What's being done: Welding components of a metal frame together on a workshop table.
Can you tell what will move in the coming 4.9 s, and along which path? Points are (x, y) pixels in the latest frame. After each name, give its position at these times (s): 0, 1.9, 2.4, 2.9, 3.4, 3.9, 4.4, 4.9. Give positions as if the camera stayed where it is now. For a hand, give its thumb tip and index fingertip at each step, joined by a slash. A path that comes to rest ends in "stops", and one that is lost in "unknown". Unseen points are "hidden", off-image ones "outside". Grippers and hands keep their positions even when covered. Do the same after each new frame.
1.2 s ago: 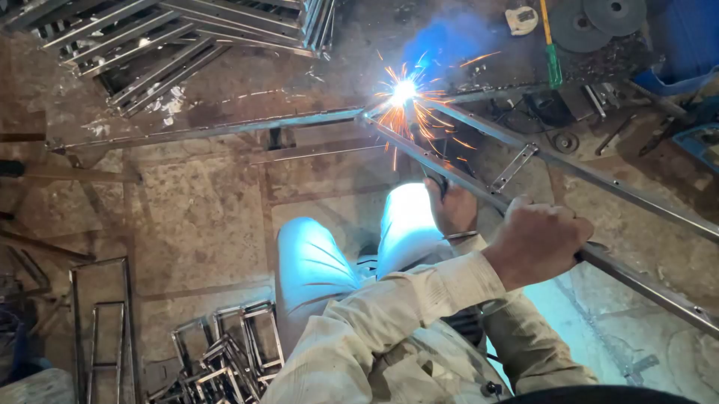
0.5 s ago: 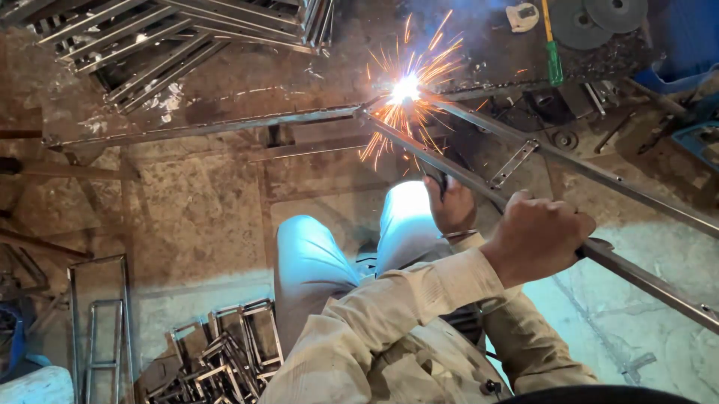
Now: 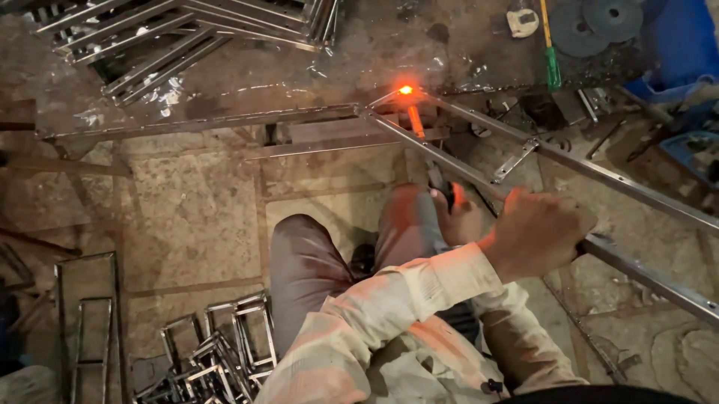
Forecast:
rectangular steel tube frame with crossbar: (539, 182) outside outside outside hidden hidden hidden hidden
rectangular steel tube frame with crossbar: hidden hidden hidden hidden hidden outside outside (286, 9)
black MIG welding torch: (436, 175) hidden hidden hidden hidden (502, 201) (516, 204) (504, 215)
left hand: (571, 237)/(571, 232) (170, 362)/(163, 361) (276, 267)/(270, 267) (287, 304)/(284, 306) (269, 306)/(265, 305) (229, 135)/(213, 122) outside (190, 45)/(147, 62)

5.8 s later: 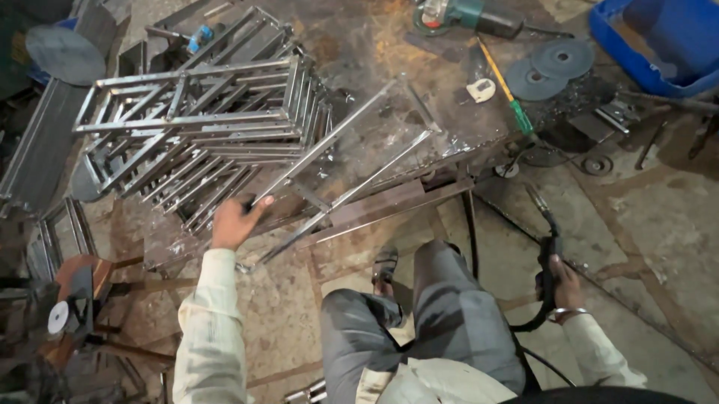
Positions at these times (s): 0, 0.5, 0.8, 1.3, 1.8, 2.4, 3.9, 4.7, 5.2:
rectangular steel tube frame with crossbar: (318, 185) (335, 173) (332, 169) (340, 183) stops
black MIG welding torch: (549, 247) (540, 251) (532, 249) (486, 218) (475, 209) (473, 206) (476, 205) (484, 203) (478, 185)
left hand: (272, 199)/(253, 196) (304, 178)/(282, 175) (306, 171)/(278, 171) (447, 212)/(418, 189) (472, 206)/(427, 188) (471, 207)/(429, 185) (476, 204)/(431, 181) (478, 200)/(432, 177) (469, 196)/(448, 185)
right hand: (554, 256)/(541, 264) (545, 259)/(535, 268) (538, 257)/(528, 265) (494, 237)/(485, 243) (478, 230)/(483, 228) (478, 226)/(478, 227) (480, 224)/(481, 228) (484, 218)/(480, 220) (483, 206)/(483, 205)

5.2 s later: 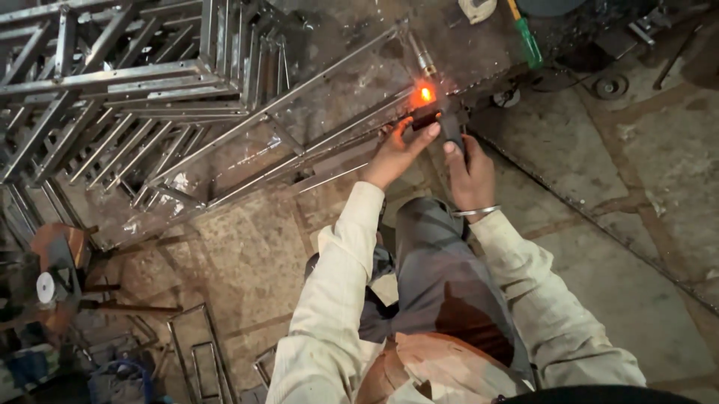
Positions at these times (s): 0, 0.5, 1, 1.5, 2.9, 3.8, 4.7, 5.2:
black MIG welding torch: (445, 116) (442, 111) (441, 112) (440, 112) (444, 112) (275, 191) (210, 240) (216, 240)
left hand: (435, 131)/(417, 116) (432, 131)/(415, 119) (432, 131)/(409, 120) (430, 131)/(405, 118) (431, 129)/(406, 112) (274, 198)/(290, 186) (268, 217)/(281, 184) (242, 238)/(249, 196)
right hand: (450, 143)/(453, 139) (446, 142)/(453, 137) (444, 141)/(447, 141) (444, 141)/(446, 142) (448, 141)/(451, 138) (287, 212)/(293, 195) (226, 265)/(225, 237) (229, 265)/(230, 236)

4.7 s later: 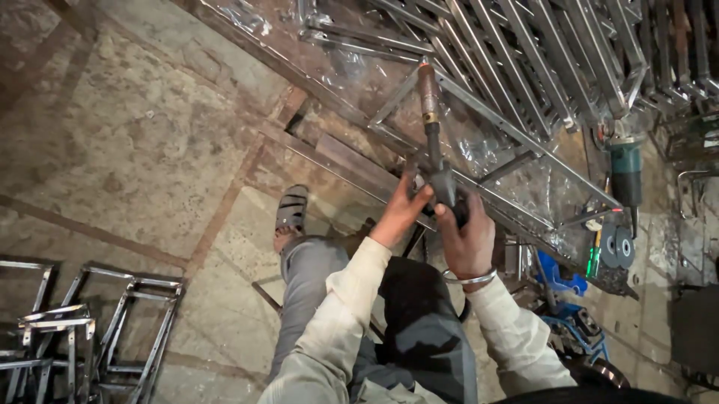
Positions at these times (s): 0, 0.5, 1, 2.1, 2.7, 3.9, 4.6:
black MIG welding torch: (438, 171) (440, 176) (442, 180) (437, 190) (433, 200) stops
left hand: (431, 189)/(412, 163) (436, 191)/(428, 157) (438, 194)/(427, 158) (434, 210)/(422, 166) (439, 202)/(448, 190) (453, 202)/(464, 199) (456, 200)/(468, 200)
right hand: (440, 206)/(455, 185) (441, 208)/(457, 189) (444, 212)/(460, 194) (441, 225)/(456, 205) (436, 231)/(450, 211) stops

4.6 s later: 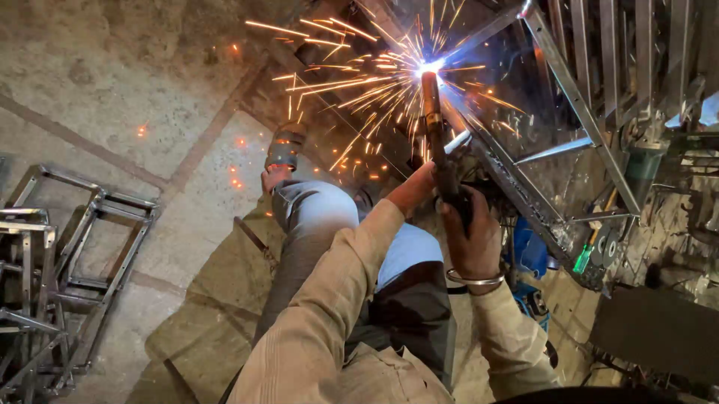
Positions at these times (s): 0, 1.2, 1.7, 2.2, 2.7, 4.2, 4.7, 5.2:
rectangular steel tube frame with crossbar: (553, 150) (553, 150) (553, 150) (553, 150) (569, 146) (541, 159) stops
black MIG welding torch: (444, 174) (447, 183) (466, 214) (442, 211) (419, 203) (436, 186) stops
left hand: (447, 166)/(456, 167) (431, 186)/(437, 163) (421, 158)/(398, 150) outside (541, 119)/(507, 156) (515, 147)/(483, 181) stops
right hand: (443, 205)/(459, 188) (447, 216)/(449, 200) (466, 229)/(456, 233) (444, 229)/(432, 228) (422, 212)/(410, 209) (434, 196)/(425, 196) stops

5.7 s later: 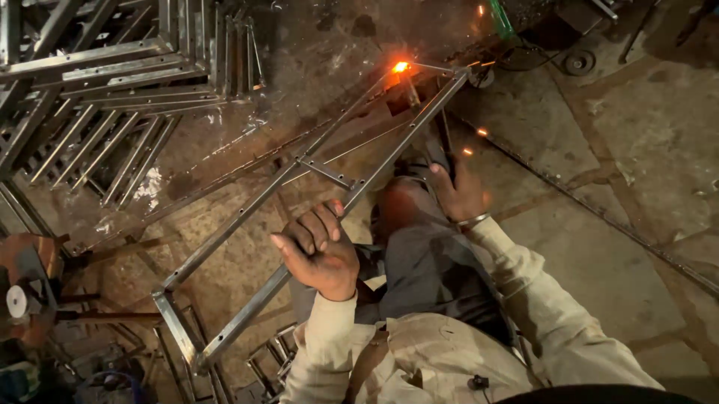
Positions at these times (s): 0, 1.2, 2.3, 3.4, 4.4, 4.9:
rectangular steel tube frame with crossbar: (328, 180) (237, 160) (309, 199) (309, 198) stops
black MIG welding torch: (434, 149) (423, 167) (411, 156) (411, 157) (412, 159) (419, 164)
left hand: (267, 239)/(307, 250) (137, 155)/(180, 169) (194, 233)/(229, 240) (192, 233)/(226, 241) (192, 236)/(226, 242) (187, 231)/(224, 239)
right hand: (434, 165)/(442, 158) (430, 183)/(438, 173) (414, 169)/(427, 159) (414, 171)/(424, 162) (415, 174)/(424, 166) (425, 179)/(429, 170)

